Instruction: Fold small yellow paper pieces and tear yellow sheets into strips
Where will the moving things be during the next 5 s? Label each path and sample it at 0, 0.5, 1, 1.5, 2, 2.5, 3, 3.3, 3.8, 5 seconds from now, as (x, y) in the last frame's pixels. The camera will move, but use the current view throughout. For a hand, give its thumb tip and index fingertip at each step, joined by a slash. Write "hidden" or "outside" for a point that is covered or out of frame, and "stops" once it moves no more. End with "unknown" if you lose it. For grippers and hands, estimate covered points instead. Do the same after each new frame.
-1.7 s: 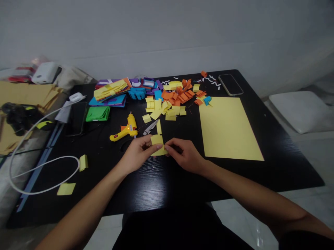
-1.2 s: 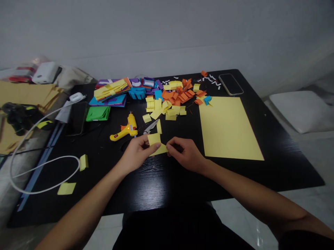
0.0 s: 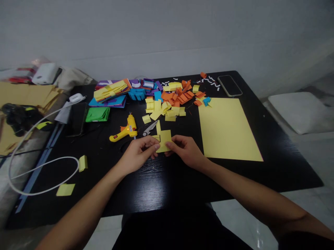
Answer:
small yellow paper piece: (164, 141) (164, 142) (165, 144) (166, 143) (167, 145) (165, 141) (163, 142) (159, 152) (164, 148) (163, 151)
right hand: (164, 143)/(166, 146) (163, 145)/(165, 147) (163, 147)/(162, 149) (162, 146)/(161, 146) (162, 149)/(160, 146) (163, 146)/(164, 147) (163, 147)/(165, 149) (167, 142)/(162, 140) (164, 149)/(163, 140) (163, 147)/(163, 146)

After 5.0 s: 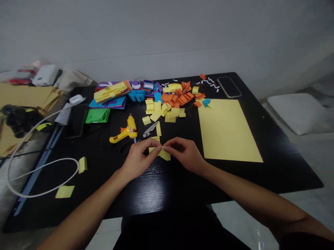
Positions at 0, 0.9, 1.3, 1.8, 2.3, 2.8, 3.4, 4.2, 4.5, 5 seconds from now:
small yellow paper piece: (163, 153) (163, 151) (164, 153) (165, 156) (167, 146) (167, 149) (166, 151) (164, 152) (165, 146) (166, 152)
right hand: (163, 148)/(163, 147) (165, 147)/(166, 147) (166, 147)/(165, 149) (165, 147)/(166, 147) (165, 149)/(169, 141) (165, 148)/(164, 146) (168, 147)/(164, 147) (163, 150)/(164, 150) (165, 145)/(166, 145) (165, 148)/(167, 146)

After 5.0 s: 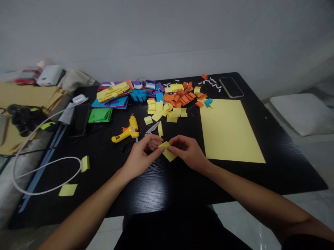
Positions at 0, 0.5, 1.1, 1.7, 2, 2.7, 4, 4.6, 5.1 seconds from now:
left hand: (165, 148)/(163, 142) (165, 148)/(164, 145) (161, 147)/(165, 148) (165, 147)/(164, 146) (164, 147)/(163, 146) (163, 147)/(163, 147) (162, 144)/(162, 147) (164, 147)/(164, 149) (164, 147)/(165, 149)

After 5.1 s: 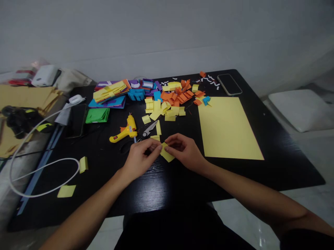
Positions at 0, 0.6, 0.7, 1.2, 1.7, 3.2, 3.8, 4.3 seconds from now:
left hand: (162, 146)/(163, 148) (163, 151)/(167, 148) (164, 152)/(167, 149) (163, 153)/(169, 146) (163, 150)/(167, 145) (162, 145)/(164, 146) stops
right hand: (163, 149)/(165, 144) (164, 148)/(164, 149) (164, 148)/(165, 149) (166, 145)/(164, 146) (167, 142)/(163, 143) (165, 146)/(164, 144) stops

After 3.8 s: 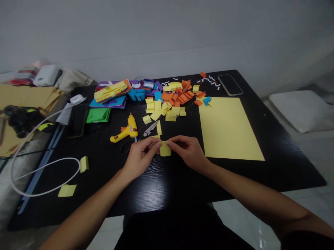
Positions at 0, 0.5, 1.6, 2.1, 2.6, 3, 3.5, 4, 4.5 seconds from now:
left hand: (161, 144)/(163, 146) (162, 145)/(164, 145) (162, 145)/(163, 143) (161, 145)/(155, 130) (163, 149)/(164, 139) (161, 146)/(164, 138) (161, 147)/(164, 144) (160, 147)/(163, 146) (160, 149)/(165, 147)
right hand: (166, 144)/(165, 144) (165, 146)/(165, 145) (167, 143)/(165, 141) (168, 143)/(166, 141) (166, 147)/(166, 136) (167, 148)/(166, 134) (165, 149)/(163, 140) (166, 146)/(163, 142) (165, 146)/(165, 145)

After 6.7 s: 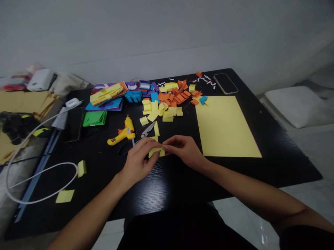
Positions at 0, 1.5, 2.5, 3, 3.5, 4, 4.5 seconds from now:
small yellow paper piece: (157, 151) (156, 150) (156, 151) (161, 147) (162, 148) (163, 147) (165, 143)
left hand: (158, 150)/(164, 148) (159, 147)/(159, 145) (158, 150)/(161, 150) (163, 151)/(162, 146) (163, 152)/(161, 143) (163, 151)/(162, 142) (165, 152)/(165, 141)
right hand: (162, 149)/(163, 145) (162, 153)/(162, 147) (162, 153)/(164, 149) (162, 147)/(166, 145) (162, 148)/(162, 146) (162, 147)/(162, 146) (164, 144)/(172, 138)

